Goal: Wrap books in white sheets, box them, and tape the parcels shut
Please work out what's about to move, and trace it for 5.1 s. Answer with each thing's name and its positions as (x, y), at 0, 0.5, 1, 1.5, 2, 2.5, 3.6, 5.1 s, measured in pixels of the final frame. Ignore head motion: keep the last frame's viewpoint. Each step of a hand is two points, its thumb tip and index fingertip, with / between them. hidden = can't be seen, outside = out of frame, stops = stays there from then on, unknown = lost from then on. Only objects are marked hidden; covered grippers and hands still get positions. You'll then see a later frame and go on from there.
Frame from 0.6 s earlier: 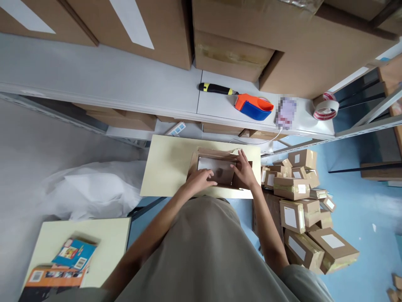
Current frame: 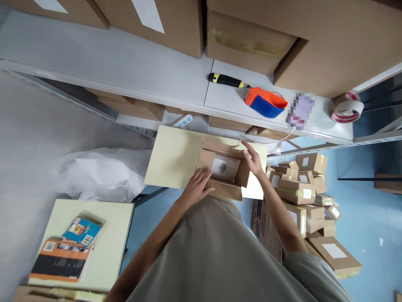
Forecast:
small cardboard box with white label: (223, 170) (219, 171) (219, 171) (221, 166) (214, 159) (211, 154) stops
torn strip of old tape: hidden hidden hidden hidden hidden (228, 153) (203, 149) (198, 159)
left hand: (213, 187)/(212, 170) (216, 196)/(211, 173) (209, 188)/(205, 166) (203, 165)/(205, 159) (194, 156)/(195, 152) (228, 159)/(228, 148) (203, 147)/(201, 147) (191, 159)/(193, 159)
right hand: (244, 148)/(242, 138) (241, 148)/(248, 140) (241, 164)/(247, 151) (242, 172)/(244, 164) (233, 160)/(237, 154) (237, 159)/(233, 151) (219, 155)/(221, 144) (203, 167)/(202, 163)

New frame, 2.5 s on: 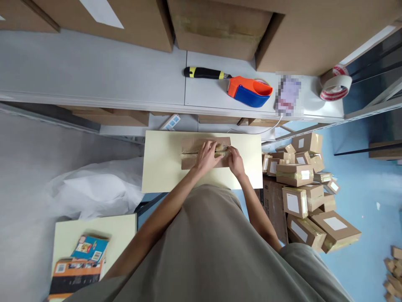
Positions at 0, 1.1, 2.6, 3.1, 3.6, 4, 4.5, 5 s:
small cardboard box with white label: (205, 153) (205, 156) (206, 154) (201, 152) (201, 152) (204, 151) (203, 153) (213, 164)
torn strip of old tape: (220, 150) (194, 150) (187, 163) (269, 164) (282, 158) hidden hidden hidden
left hand: (221, 155)/(220, 145) (194, 148)/(192, 147) (179, 165)/(183, 164) (268, 168)/(263, 160) (275, 164)/(269, 158) (206, 155)/(201, 149) (188, 158)/(186, 148) (194, 165)/(194, 155)
right hand: (230, 154)/(226, 147) (211, 153)/(212, 141) (194, 170)/(194, 167) (269, 175)/(266, 171) (283, 170)/(280, 163) (262, 163)/(257, 159) (223, 157)/(226, 145) (230, 168)/(234, 159)

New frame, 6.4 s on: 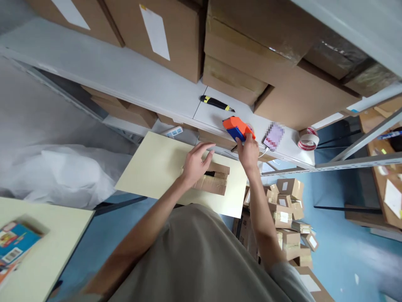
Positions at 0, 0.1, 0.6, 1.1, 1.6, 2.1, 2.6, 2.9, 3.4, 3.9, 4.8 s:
orange and blue tape dispenser: (238, 130) (231, 140) (197, 165) (180, 179) (176, 189) (167, 192) (190, 182) (176, 167) (172, 167) (183, 175) (226, 178)
left hand: (213, 150)/(217, 146) (210, 158)/(213, 154) (184, 179)/(187, 177) (142, 172)/(147, 165) (142, 180)/(150, 178) (141, 178)/(150, 177) (162, 165)/(166, 169) (177, 165)/(180, 171) (182, 175)/(184, 160) (189, 183)/(197, 173) (193, 172)/(190, 172)
right hand: (238, 137)/(241, 135) (229, 148)/(232, 147) (190, 172)/(195, 169) (172, 189)/(181, 178) (168, 199)/(178, 189) (160, 200)/(173, 193) (181, 181)/(196, 190) (168, 165)/(184, 174) (163, 165)/(182, 173) (174, 173)/(193, 180) (220, 179)/(227, 178)

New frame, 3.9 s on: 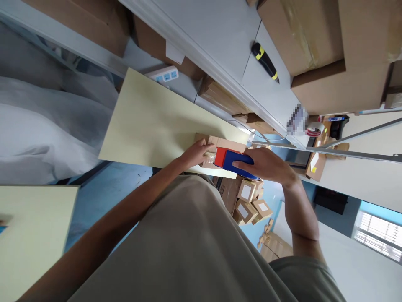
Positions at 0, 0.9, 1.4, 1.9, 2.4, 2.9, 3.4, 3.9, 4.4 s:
small cardboard box with white label: (217, 151) (219, 150) (223, 151) (220, 150) (220, 151) (221, 151) (219, 147) (206, 149) (206, 149)
orange and blue tape dispenser: (234, 161) (244, 154) (273, 164) (266, 165) (248, 162) (251, 155) (251, 157) (226, 168) (221, 178)
left hand: (207, 156)/(215, 146) (212, 145)/(205, 144) (214, 144)/(211, 143) (211, 143)/(208, 143) (212, 143)/(207, 143) (213, 144)/(208, 143) (206, 145)/(200, 142) (174, 155)/(171, 154) (180, 164)/(182, 157)
right hand: (231, 162)/(245, 167) (242, 155)/(244, 153) (273, 165)/(273, 168) (265, 166)/(266, 169) (248, 163)/(249, 162) (255, 155)/(245, 158) (253, 160)/(244, 161) (227, 170)/(220, 172) (221, 183)/(221, 179)

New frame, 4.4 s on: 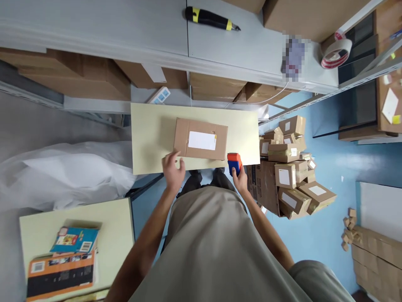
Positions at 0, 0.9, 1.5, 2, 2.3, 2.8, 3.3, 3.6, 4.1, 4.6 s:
small cardboard box with white label: (201, 139) (201, 139) (201, 139) (201, 139) (201, 139) (201, 136) (201, 132) (201, 132) (201, 129) (198, 133)
orange and blue tape dispenser: (234, 164) (247, 174) (255, 164) (244, 143) (240, 146) (234, 150) (233, 154) (243, 145) (231, 131) (203, 159)
left hand: (181, 159)/(181, 152) (237, 172)/(238, 174) (219, 174)/(218, 174) (214, 159)/(213, 158) (210, 157)/(206, 154) unknown
right hand: (234, 168)/(237, 165) (247, 182)/(246, 175) (255, 169)/(256, 162) (243, 148)/(244, 143) (239, 151)/(240, 146) (233, 156)/(233, 151) (234, 159)/(231, 153) (245, 150)/(241, 144) (236, 135)/(230, 129) (206, 162)/(200, 162)

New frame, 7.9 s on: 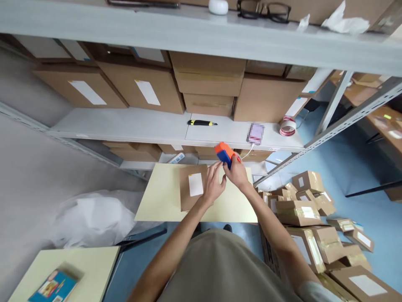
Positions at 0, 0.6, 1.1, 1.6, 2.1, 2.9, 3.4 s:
small cardboard box with white label: (195, 186) (195, 186) (196, 187) (198, 189) (197, 197) (208, 212) (268, 221)
orange and blue tape dispenser: (226, 154) (226, 132) stops
left hand: (222, 175)/(223, 162) (210, 164)/(215, 158) (208, 166)/(202, 168) (184, 181)/(184, 187) (189, 192)/(185, 199) (198, 200)/(199, 202) (252, 209)/(248, 208)
right hand: (226, 163)/(229, 160) (229, 149)/(231, 144) (218, 203)/(209, 203) (228, 203)/(220, 199) (218, 197)/(218, 207) (229, 218)/(224, 224) (295, 232)/(283, 230)

